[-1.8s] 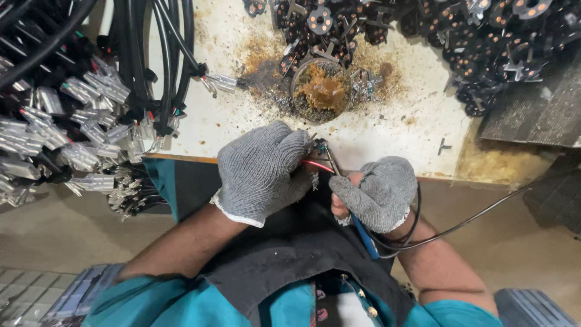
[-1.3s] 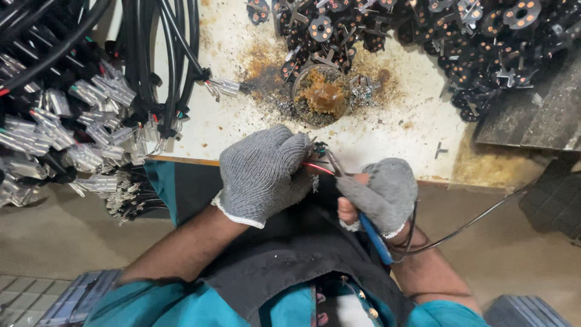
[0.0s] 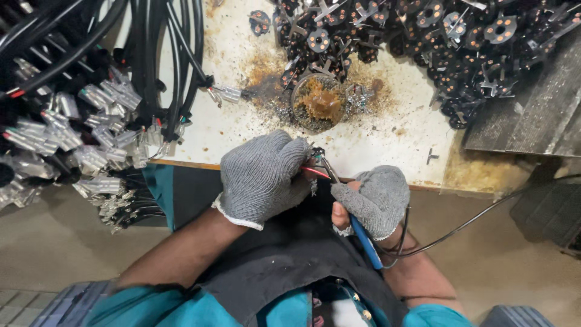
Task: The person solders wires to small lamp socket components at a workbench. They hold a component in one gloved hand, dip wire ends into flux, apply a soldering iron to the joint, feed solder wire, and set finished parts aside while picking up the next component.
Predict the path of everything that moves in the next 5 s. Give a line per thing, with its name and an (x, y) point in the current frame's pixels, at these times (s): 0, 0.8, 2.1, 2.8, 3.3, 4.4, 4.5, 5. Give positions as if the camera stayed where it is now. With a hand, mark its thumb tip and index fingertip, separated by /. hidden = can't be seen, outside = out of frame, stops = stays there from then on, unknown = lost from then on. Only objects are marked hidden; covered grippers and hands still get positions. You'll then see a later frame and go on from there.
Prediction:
blue-handled soldering iron: (352, 215) (369, 172) (369, 184) (370, 184) (371, 180) (360, 169) (355, 162) (372, 175)
black cable with red and green wires: (302, 168) (304, 167) (301, 170) (301, 175) (301, 171) (266, 99) stops
round black lamp socket disc: (318, 153) (318, 154) (314, 147) (308, 136) (305, 130) (279, 69) (278, 64) (278, 64)
left hand: (310, 171)/(301, 160) (313, 170)/(302, 158) (297, 178)/(291, 173) (306, 183)/(306, 173) (315, 181)/(308, 169) (287, 102)/(270, 100) stops
right hand: (333, 205)/(333, 195) (334, 167)/(351, 157) (314, 182)/(328, 170) (317, 174)/(325, 174) (322, 170)/(332, 174) (327, 150)/(339, 147) (325, 144)/(337, 142) (335, 153)/(338, 153)

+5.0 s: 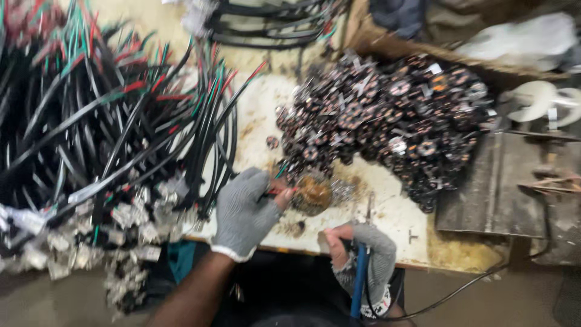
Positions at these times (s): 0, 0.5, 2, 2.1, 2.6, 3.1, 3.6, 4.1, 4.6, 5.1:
blue-handled soldering iron: (363, 253) (365, 254) (357, 267) (344, 266) (338, 250) (339, 249) (343, 284) (335, 294) (343, 287) (345, 291)
black cable with red and green wires: (274, 188) (275, 192) (295, 264) (301, 273) (294, 235) (296, 231) stops
round black lamp socket disc: (284, 166) (283, 167) (322, 248) (318, 250) (302, 228) stops
left hand: (289, 192)/(280, 191) (292, 194)/(282, 193) (302, 284)/(298, 277) (295, 283)/(295, 274) (283, 248)/(290, 234) (297, 237)/(289, 233) (293, 242)/(287, 239) (297, 243)/(288, 237) (302, 234)/(290, 232) (298, 235)/(291, 231)
right hand: (330, 233)/(333, 233) (332, 236)/(332, 234) (315, 252)/(322, 246) (314, 250)/(311, 241) (305, 242)/(311, 225) (305, 243)/(312, 224) (321, 282)/(325, 263) (314, 271)/(325, 293) (324, 272)/(327, 272) (328, 279)/(325, 266)

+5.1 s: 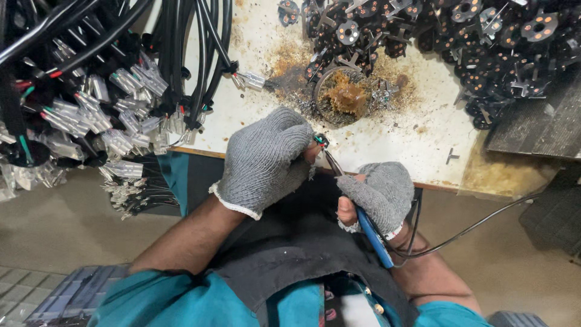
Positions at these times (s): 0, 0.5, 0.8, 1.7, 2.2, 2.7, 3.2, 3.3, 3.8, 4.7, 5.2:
blue-handled soldering iron: (359, 209) (355, 209) (351, 209) (461, 88) (469, 75) (393, 172) (371, 177) (370, 172) (346, 176) (375, 182) (382, 183)
black cable with red and green wires: (314, 143) (314, 142) (314, 143) (315, 142) (315, 144) (311, 140) (313, 142) (313, 141) (315, 142) (318, 155) (298, 162)
round black lamp socket disc: (321, 140) (321, 139) (321, 140) (322, 140) (323, 141) (319, 139) (321, 140) (321, 139) (321, 140) (329, 152) (335, 159)
round black lamp socket disc: hidden hidden hidden hidden hidden (349, 152) (334, 156) (336, 150) (344, 132) stops
left hand: (314, 149)/(306, 145) (314, 150)/(305, 147) (312, 153)/(302, 151) (320, 148)/(306, 147) (320, 148)/(307, 148) (317, 148)/(302, 145) (315, 147)/(304, 144) (315, 147)/(304, 143) (318, 147)/(303, 146) (316, 160)/(308, 155) (282, 169)/(283, 147)
right hand: (341, 196)/(339, 183) (334, 187)/(344, 205) (329, 197)/(335, 195) (411, 74)/(448, 61) (412, 50)/(460, 43) (369, 146)/(375, 145) (339, 159)/(342, 157) (343, 146)/(347, 145) (328, 161)/(327, 153) (334, 161)/(340, 140) (348, 162)/(347, 145)

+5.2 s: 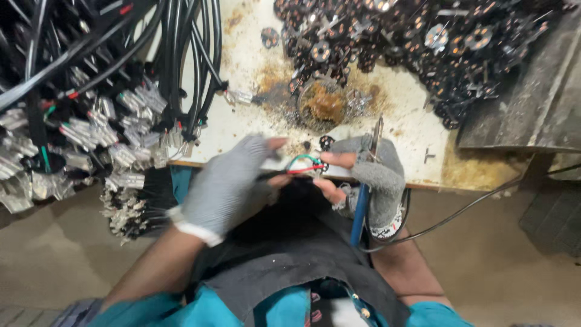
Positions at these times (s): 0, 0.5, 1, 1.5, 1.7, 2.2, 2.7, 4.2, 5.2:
blue-handled soldering iron: (366, 183) (368, 174) (346, 175) (355, 179) (351, 178) (419, 202) (388, 209) (377, 182) (371, 174)
black cable with red and green wires: hidden hidden hidden hidden (218, 37) (310, 193) (319, 198) (299, 177) (275, 118)
right hand: (333, 165)/(332, 150) (352, 146)/(340, 142) (322, 161)/(321, 153) (328, 159)/(329, 151) (325, 156)/(327, 152) (352, 194)/(357, 183) (329, 203)/(338, 194) (328, 178)/(331, 173) (337, 153)/(340, 149)

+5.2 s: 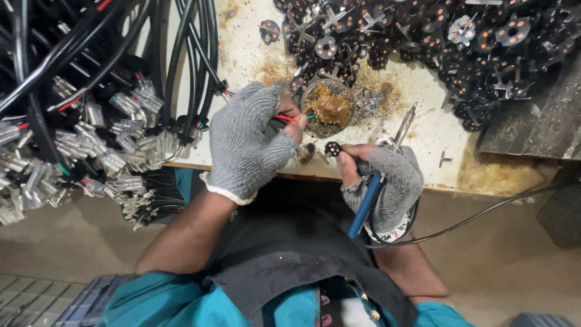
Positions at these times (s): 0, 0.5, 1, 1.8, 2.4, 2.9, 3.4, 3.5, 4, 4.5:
blue-handled soldering iron: (379, 176) (362, 172) (363, 205) (359, 215) (355, 218) (352, 220) (355, 219) (367, 219) (383, 182) (381, 187)
round black lamp socket disc: (332, 149) (326, 156) stops
black cable with red and green wires: (278, 117) (276, 132) (299, 168) (307, 173) stops
left hand: (303, 120)/(290, 115) (299, 137)/(289, 131) (304, 178)/(310, 165) (310, 176)/(306, 166) (314, 179)/(311, 164) (313, 179)/(309, 164) (314, 176)/(308, 163) (314, 174)/(308, 163) (314, 177)/(310, 163) (315, 178)/(310, 158)
right hand: (344, 152)/(347, 149) (323, 163)/(341, 159) (338, 219)/(353, 180) (340, 205)/(341, 193) (338, 201)/(345, 203) (337, 204)/(347, 220) (339, 200)/(349, 210) (343, 193)/(353, 190) (341, 172)/(343, 167) (327, 178)/(331, 175)

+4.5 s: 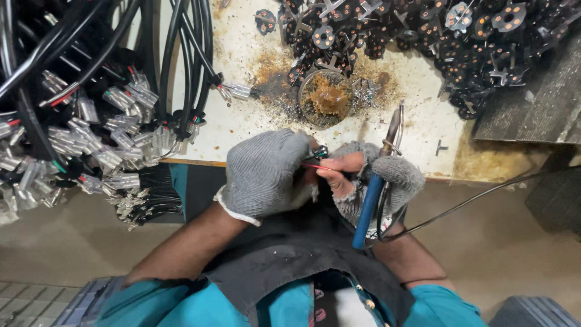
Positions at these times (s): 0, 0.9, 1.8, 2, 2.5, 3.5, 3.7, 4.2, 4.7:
blue-handled soldering iron: (379, 177) (380, 192) (387, 179) (384, 175) (372, 191) (349, 169) (349, 169) (347, 167) (356, 211)
round black lamp socket disc: (321, 152) (298, 139) (281, 64) (280, 63) (324, 171) (308, 153) stops
black cable with red and green wires: (306, 164) (290, 181) (279, 113) (277, 113) (291, 190) (300, 159) (300, 158) (302, 156) (305, 157)
left hand: (313, 171)/(308, 150) (313, 188)/(305, 185) (301, 116)/(286, 114) (299, 113)/(285, 112) (310, 213)/(302, 206) (295, 172)/(293, 159) (297, 173)/(293, 163) (302, 160)/(297, 156) (304, 165)/(299, 153)
right hand: (324, 171)/(329, 168) (327, 185)/(343, 178) (343, 156)/(350, 157) (340, 152)/(344, 149) (322, 171)/(331, 158) (307, 168)/(318, 147) (307, 170)/(317, 147) (310, 169)/(316, 146) (332, 198)/(334, 189)

